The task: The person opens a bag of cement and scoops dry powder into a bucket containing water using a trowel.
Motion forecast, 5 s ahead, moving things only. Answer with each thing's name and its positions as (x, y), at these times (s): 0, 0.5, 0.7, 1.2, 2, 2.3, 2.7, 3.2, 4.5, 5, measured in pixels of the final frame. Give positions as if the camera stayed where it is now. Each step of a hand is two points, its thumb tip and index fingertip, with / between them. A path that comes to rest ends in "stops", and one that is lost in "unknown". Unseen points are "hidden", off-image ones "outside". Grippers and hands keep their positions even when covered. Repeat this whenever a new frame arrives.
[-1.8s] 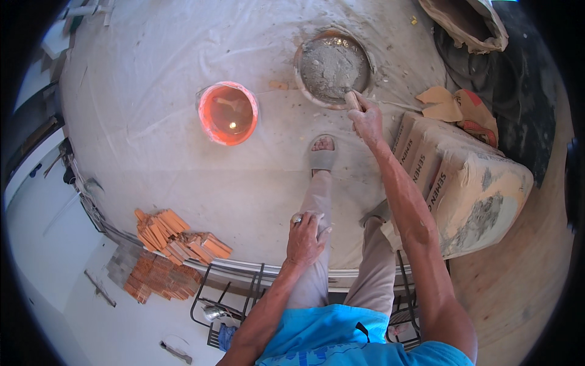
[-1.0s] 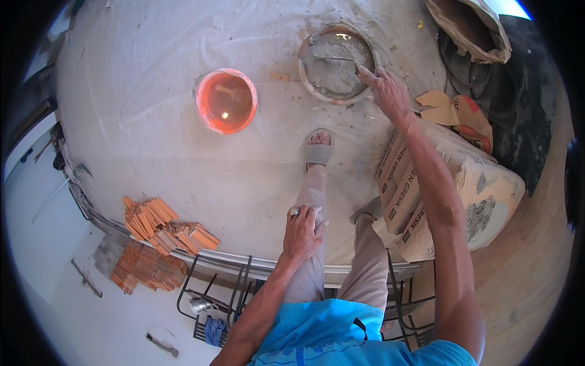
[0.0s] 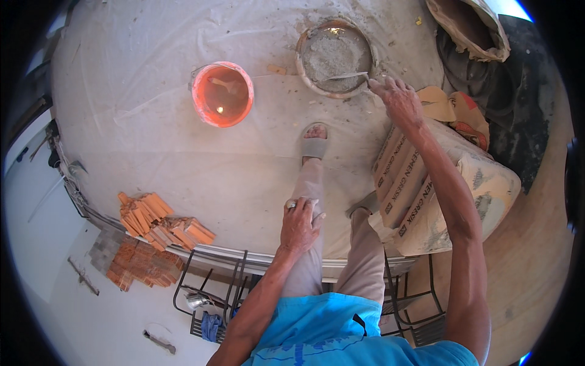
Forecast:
metal trowel with wooden handle: (360, 75) (380, 60) (369, 72) (366, 83) (454, 236) (468, 240) (472, 229) (467, 225) (455, 222) (456, 230)
right hand: (390, 97)/(371, 79) (393, 91)/(386, 69) (388, 99)/(383, 85) (381, 109)/(375, 93) (436, 271)/(450, 249) (450, 268)/(465, 254) (457, 250)/(471, 237) (458, 246)/(467, 229) (447, 245)/(451, 225) (443, 259)/(450, 239)

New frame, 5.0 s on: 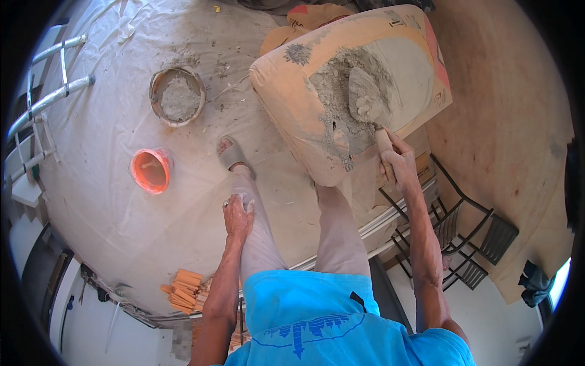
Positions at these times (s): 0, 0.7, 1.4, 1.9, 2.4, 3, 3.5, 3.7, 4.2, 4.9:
metal trowel with wooden handle: (373, 115) (344, 118) (195, 100) (187, 100) (185, 103) (190, 102) (195, 104) (195, 105) (191, 107) (175, 77)
left hand: (252, 203)/(241, 198) (251, 200)/(242, 196) (237, 204)/(228, 197) (229, 205)/(221, 199) (226, 206)/(219, 199) (228, 206)/(220, 199) (229, 207)/(220, 199) (229, 207)/(221, 199) (230, 204)/(222, 197) (231, 201)/(223, 195)
right hand: (386, 156)/(381, 129) (366, 163)/(356, 125) (213, 123)/(208, 105) (195, 120)/(195, 102) (191, 121)/(192, 103) (199, 121)/(200, 105) (205, 122)/(203, 109) (205, 122)/(203, 112) (209, 116)/(203, 105) (192, 74)/(188, 70)

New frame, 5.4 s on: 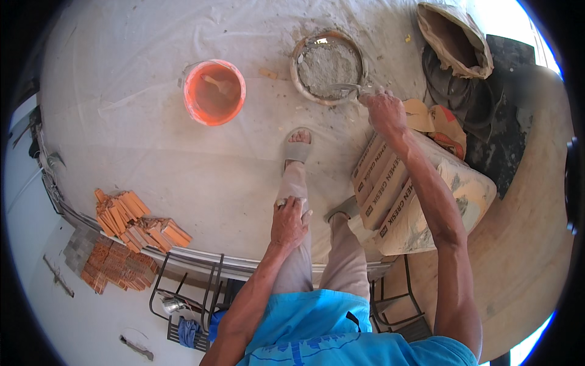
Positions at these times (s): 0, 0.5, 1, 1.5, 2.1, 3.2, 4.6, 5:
metal trowel with wooden handle: (355, 89) (341, 73) (348, 58) (341, 83) (349, 93) (368, 85) (438, 232) (448, 231)
right hand: (371, 105)/(369, 102) (359, 87)/(355, 82) (366, 80)/(355, 67) (362, 105)/(352, 91) (369, 112)/(361, 104) (381, 102)/(382, 99) (422, 263)/(435, 245) (433, 253)/(448, 240)

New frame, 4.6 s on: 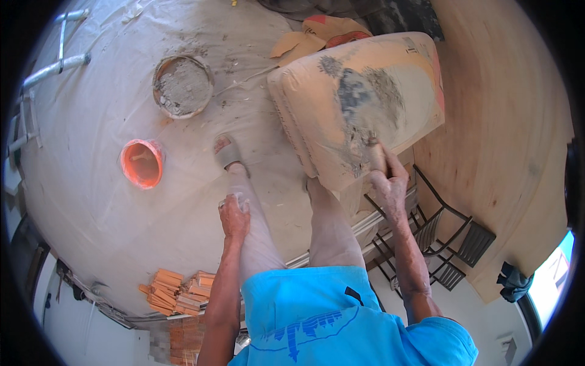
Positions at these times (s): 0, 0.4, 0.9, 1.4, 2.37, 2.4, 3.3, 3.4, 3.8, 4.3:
metal trowel with wooden handle: (367, 126) (397, 116) (392, 120) (373, 140) (383, 150) (382, 147) (392, 135) (400, 135) (382, 129) (371, 128)
right hand: (374, 173)/(377, 142) (401, 151)/(406, 126) (400, 158)/(401, 131) (382, 180)/(382, 152) (392, 189)/(392, 166) (391, 186)/(392, 162) (407, 173)/(406, 146) (411, 173)/(413, 147) (391, 160)/(393, 136) (381, 156)/(376, 136)

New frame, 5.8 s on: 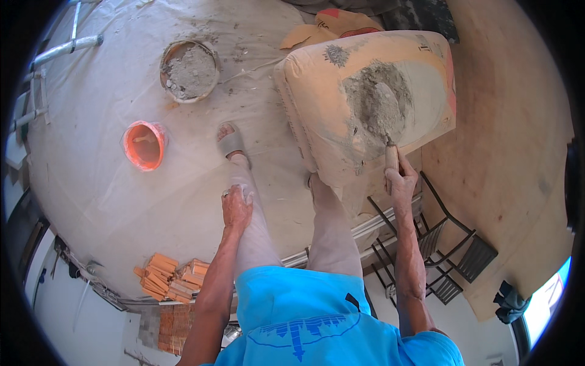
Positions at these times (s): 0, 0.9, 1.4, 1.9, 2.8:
metal trowel with wooden handle: (388, 134) (395, 133) (314, 102) (213, 82) (194, 79)
left hand: (251, 195)/(244, 189) (251, 194)/(243, 188) (252, 195)/(244, 188) (242, 195)/(234, 187) (231, 197)/(222, 185)
right hand: (391, 172)/(394, 148) (397, 176)/(399, 150) (338, 155)/(332, 120) (228, 110)/(226, 89) (203, 96)/(205, 80)

